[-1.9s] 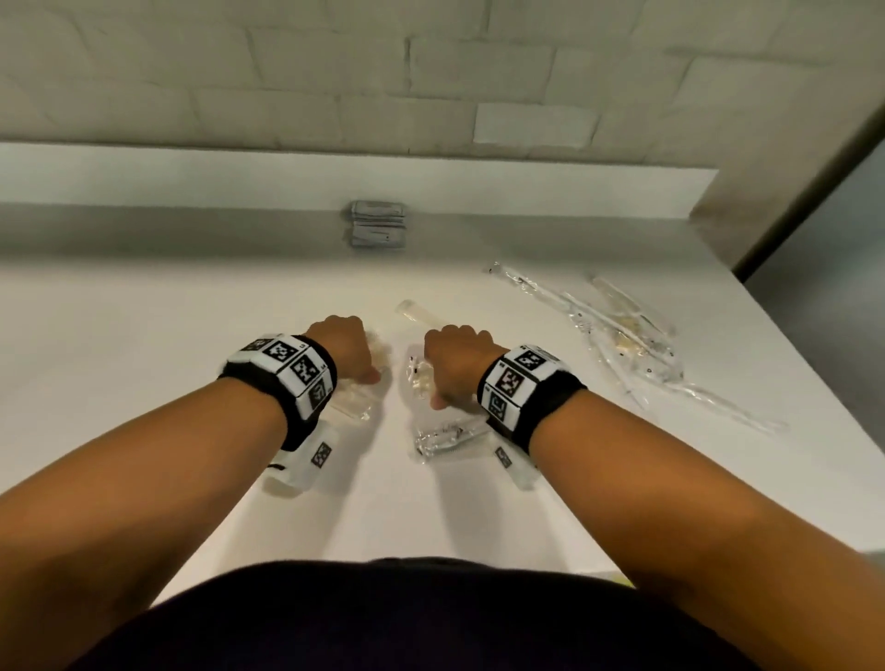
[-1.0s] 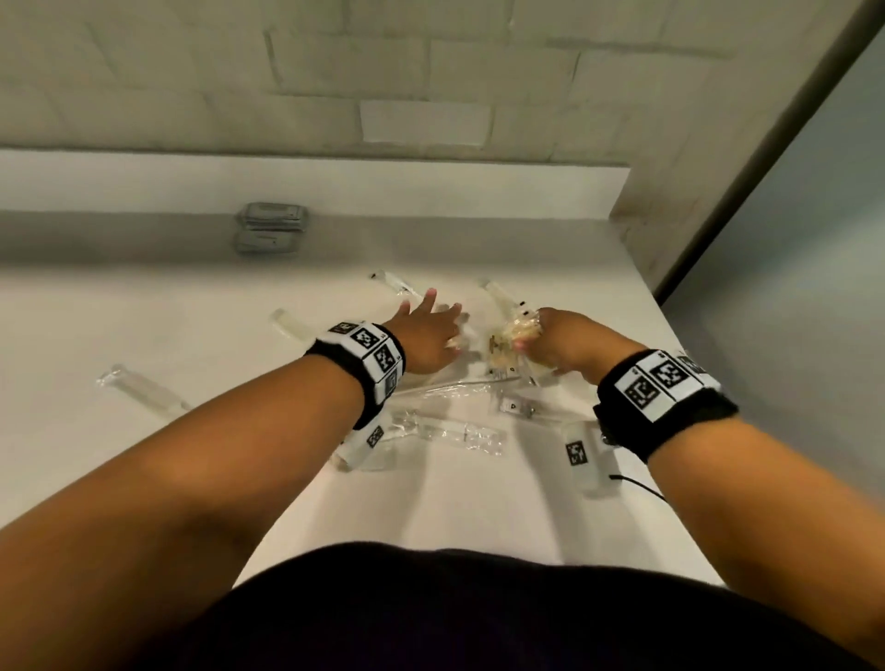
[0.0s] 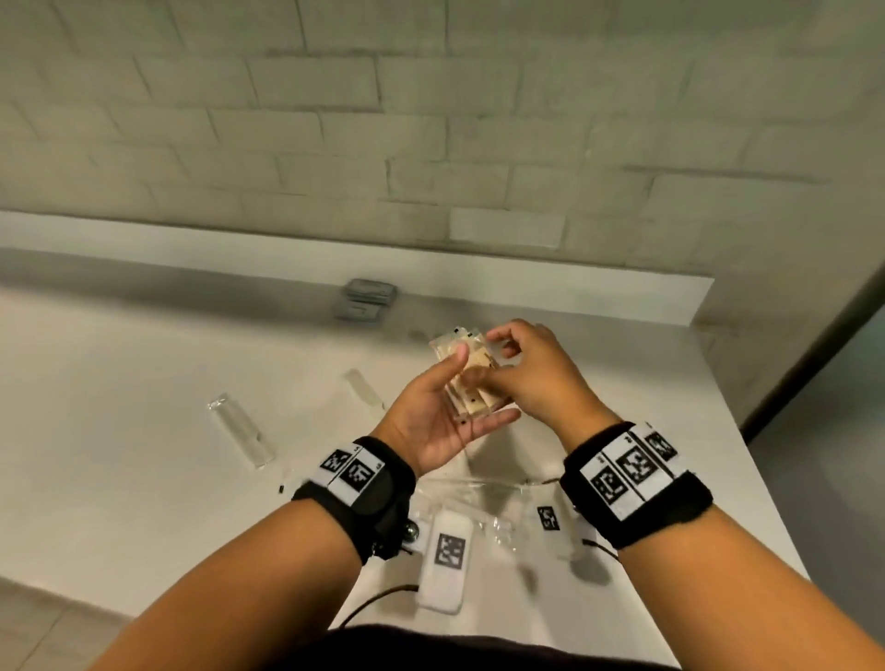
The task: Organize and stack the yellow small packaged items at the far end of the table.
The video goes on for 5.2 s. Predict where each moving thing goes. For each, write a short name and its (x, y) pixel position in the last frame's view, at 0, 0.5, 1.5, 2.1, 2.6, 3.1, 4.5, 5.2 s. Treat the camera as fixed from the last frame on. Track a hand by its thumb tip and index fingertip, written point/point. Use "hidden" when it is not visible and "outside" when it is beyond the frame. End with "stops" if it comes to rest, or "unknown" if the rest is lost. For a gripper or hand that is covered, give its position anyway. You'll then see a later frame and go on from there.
yellow small packet: hidden (476, 327) (427, 341) (459, 364) (444, 349) (491, 389) (480, 422) (480, 422)
yellow small packet: hidden hidden hidden hidden hidden (413, 370) (432, 343) (436, 366)
yellow small packet: (472, 376) (412, 331) (370, 319) (382, 325) (411, 323) (405, 374) (396, 337) (407, 342)
left hand: (466, 343)/(503, 358) (449, 333)/(465, 343) (410, 329)/(401, 316) (412, 331)/(409, 325) (442, 332)/(443, 327) (416, 349)/(423, 345) (429, 343)/(429, 336) (436, 342)/(440, 336)
right hand: (462, 375)/(484, 339) (488, 350)/(471, 327) (463, 315)/(462, 338) (476, 325)/(478, 343) (459, 329)/(467, 336) (497, 393)/(506, 391) (458, 328)/(458, 320) (453, 333)/(454, 337)

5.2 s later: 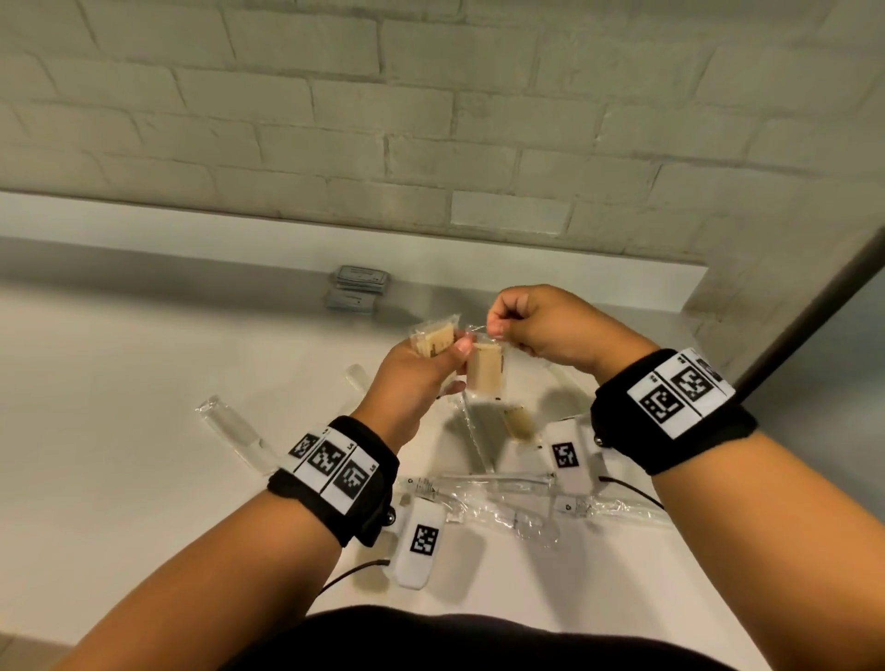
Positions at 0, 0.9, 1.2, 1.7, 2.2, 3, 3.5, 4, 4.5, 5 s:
yellow small packet: (485, 368) (471, 341) (522, 416) (517, 425) (517, 425) (517, 425) (517, 425) hidden hidden hidden
yellow small packet: hidden hidden hidden (446, 321) (451, 330) (493, 364) (480, 379) (518, 419) stops
yellow small packet: hidden hidden hidden hidden hidden hidden hidden (434, 371) (455, 344) (455, 344)
yellow small packet: (436, 339) (420, 341) (421, 366) (429, 376) (401, 336) (393, 365) (439, 358) (399, 378) (410, 360) (400, 344)
left hand: (468, 339)/(471, 332) (455, 347)/(453, 340) (427, 361)/(433, 345) (420, 325)/(442, 335) (440, 342)/(443, 322) (411, 341)/(411, 342) (480, 372)/(480, 358) (428, 383)/(430, 371) (431, 337)/(446, 343) (438, 345)/(439, 335)
right hand: (485, 329)/(488, 334) (476, 352)/(485, 341) (526, 408)/(533, 407) (454, 332)/(457, 322) (459, 343)/(470, 354) (501, 336)/(502, 334) (483, 359)/(481, 344) (527, 402)/(519, 375) (465, 350)/(453, 340) (461, 327)/(468, 321)

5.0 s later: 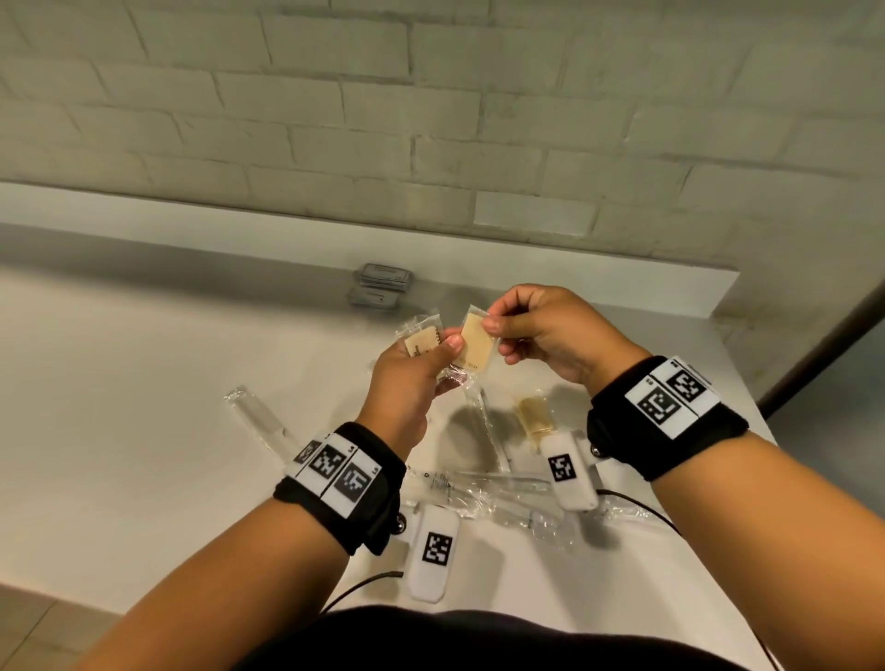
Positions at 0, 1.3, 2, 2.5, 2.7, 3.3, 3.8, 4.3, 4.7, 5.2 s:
yellow small packet: (476, 340) (458, 306) (513, 372) (522, 376) (540, 420) stops
yellow small packet: (422, 339) (392, 320) (452, 349) (465, 379) (459, 380) (474, 345) (491, 347) (502, 352) (510, 337) (543, 377)
left hand: (459, 341)/(460, 331) (435, 306)/(429, 307) (481, 349)/(479, 346) (480, 362)/(481, 361) (449, 369)/(466, 362) (463, 341)/(471, 339) (473, 343)/(481, 332) (441, 328)/(463, 329) (509, 361)/(512, 364) (516, 359)/(513, 369)
right hand: (482, 325)/(489, 319) (471, 343)/(474, 333) (524, 343)/(520, 345) (524, 364)/(521, 353) (540, 407)/(538, 394) (500, 344)/(481, 330) (494, 312)/(497, 318) (495, 318)/(498, 322) (525, 325)/(532, 325) (523, 361)/(531, 362)

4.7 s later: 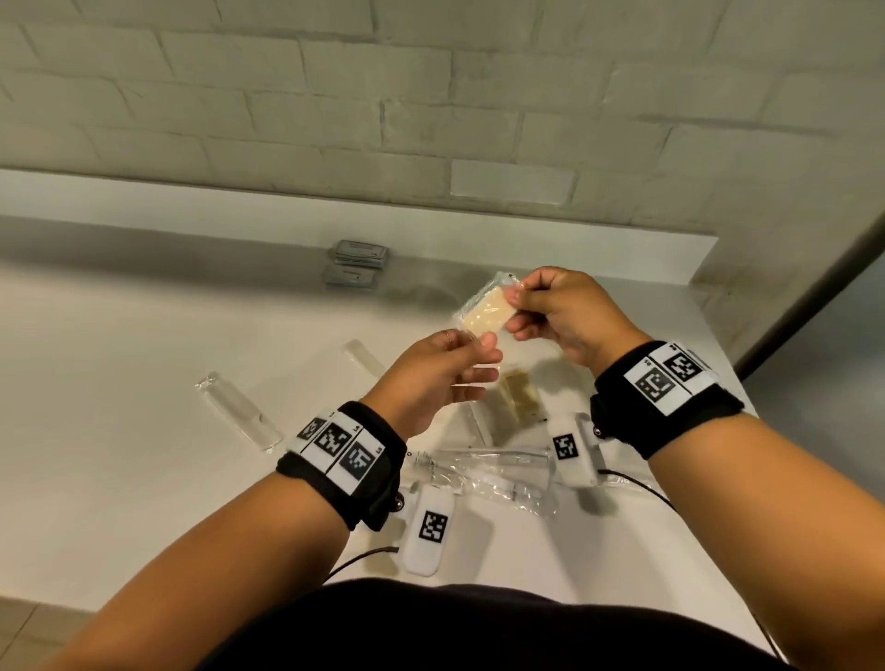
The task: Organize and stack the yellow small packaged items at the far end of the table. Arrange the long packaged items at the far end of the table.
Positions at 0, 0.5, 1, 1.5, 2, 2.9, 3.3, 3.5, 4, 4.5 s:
yellow small packet: (488, 310) (521, 352) (513, 378) (501, 376) (505, 377) (462, 308) (433, 275) (430, 267) stops
long wrapped toothbrush: (478, 415) (478, 415) (478, 415) (478, 415) (478, 415) (478, 415) (478, 415) (478, 415) (478, 415) (420, 353)
left hand: (488, 335)/(491, 338) (496, 333)/(493, 343) (503, 394)/(509, 405) (501, 394)/(487, 335) (500, 391)/(499, 337) (462, 313)/(463, 307) (432, 276)/(431, 282) (422, 262)/(417, 272) (421, 260)/(409, 270) (396, 310)/(405, 310)
right hand: (504, 297)/(510, 296) (503, 334)/(512, 335) (506, 401)/(525, 408) (504, 396)/(504, 371) (519, 389)/(509, 365) (469, 314)/(469, 312) (435, 280)/(439, 273) (429, 267)/(433, 261) (431, 259)/(434, 253) (429, 355)/(457, 355)

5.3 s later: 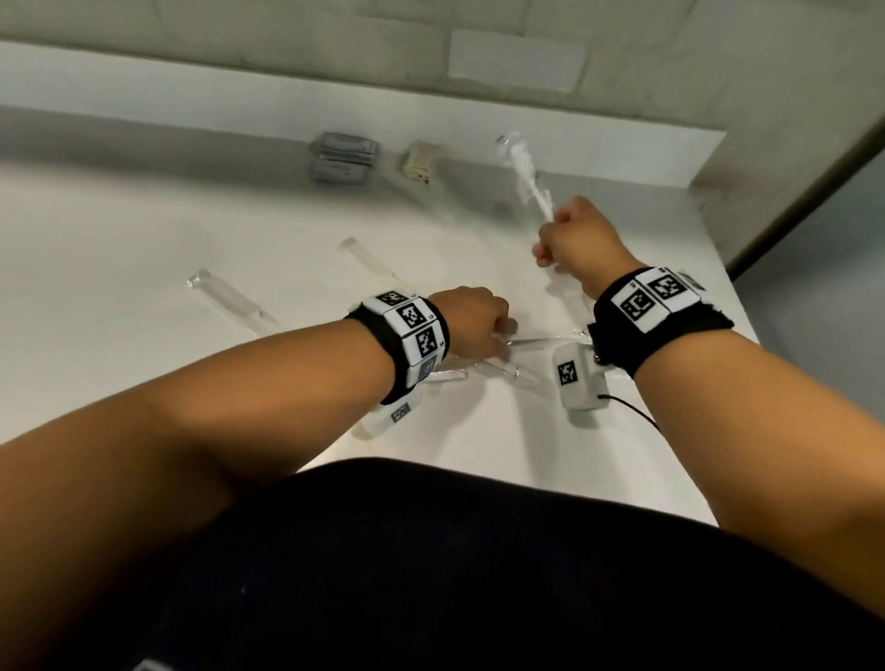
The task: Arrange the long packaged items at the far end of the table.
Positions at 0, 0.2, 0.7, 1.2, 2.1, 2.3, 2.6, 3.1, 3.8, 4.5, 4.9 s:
long wrapped toothbrush: (401, 371) (405, 372) (417, 373) (464, 342) (461, 193) (478, 175) (504, 183) (493, 186) (485, 179) (487, 163) (487, 159)
long wrapped toothbrush: (542, 340) (545, 333) (424, 340) (469, 348) (451, 240) (469, 224) (505, 236) (511, 239) (499, 198) (502, 193) (507, 195)
long wrapped toothbrush: (542, 208) (588, 193) (479, 341) (576, 326) (537, 275) (541, 268) (582, 221) (582, 198) stops
long wrapped toothbrush: (476, 356) (476, 355) (475, 352) (567, 336) (529, 293) (528, 289) (572, 239) hidden hidden hidden hidden
long wrapped toothbrush: hidden hidden (693, 411) (693, 411) (572, 267) (569, 225) (602, 179) hidden hidden hidden hidden
left hand: (511, 352)/(501, 330) (502, 335)/(504, 328) (403, 363)/(392, 354) (432, 372)/(410, 376) (459, 235)/(460, 234) (478, 217)/(477, 215) (489, 206)/(493, 216) (487, 221)/(485, 201) (469, 207)/(473, 196) (485, 208)/(481, 191) (479, 205)/(475, 175)
right hand: (548, 231)/(550, 225) (589, 207)/(581, 198) (488, 374)/(500, 351) (598, 362)/(599, 328) (560, 314)/(551, 277) (559, 311)/(561, 301) (575, 237)/(588, 223) (519, 228)/(497, 231) (498, 196)/(518, 190) (513, 222)/(519, 224) (498, 218)/(523, 210)

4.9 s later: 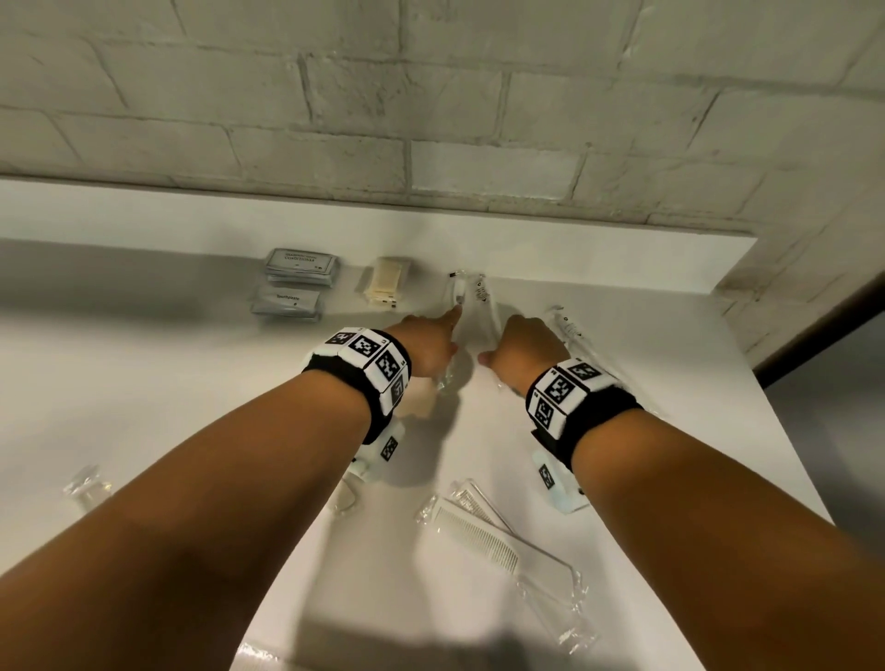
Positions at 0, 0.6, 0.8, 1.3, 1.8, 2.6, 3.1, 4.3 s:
long wrapped toothbrush: (452, 329) (449, 311) stops
long wrapped toothbrush: (491, 327) (467, 320) (465, 324) (470, 301) stops
long wrapped toothbrush: (584, 349) (584, 349) (584, 349) (596, 370) (556, 368) (509, 327) (487, 326) (487, 304)
long wrapped toothbrush: hidden hidden hidden hidden hidden hidden (590, 350) (542, 340)
left hand: (455, 345)/(450, 301) (454, 347)/(446, 311) (453, 347)/(453, 306) (496, 351)/(493, 316) (490, 355)/(480, 318) (454, 344)/(460, 306) (463, 357)/(463, 330) (504, 364)/(503, 328)
right hand: (481, 355)/(513, 337) (460, 352)/(488, 322) (478, 347)/(481, 332) (591, 333)/(588, 341) (544, 373)/(556, 378) (536, 347)/(528, 332) (483, 364)/(480, 336) (561, 336)/(544, 317)

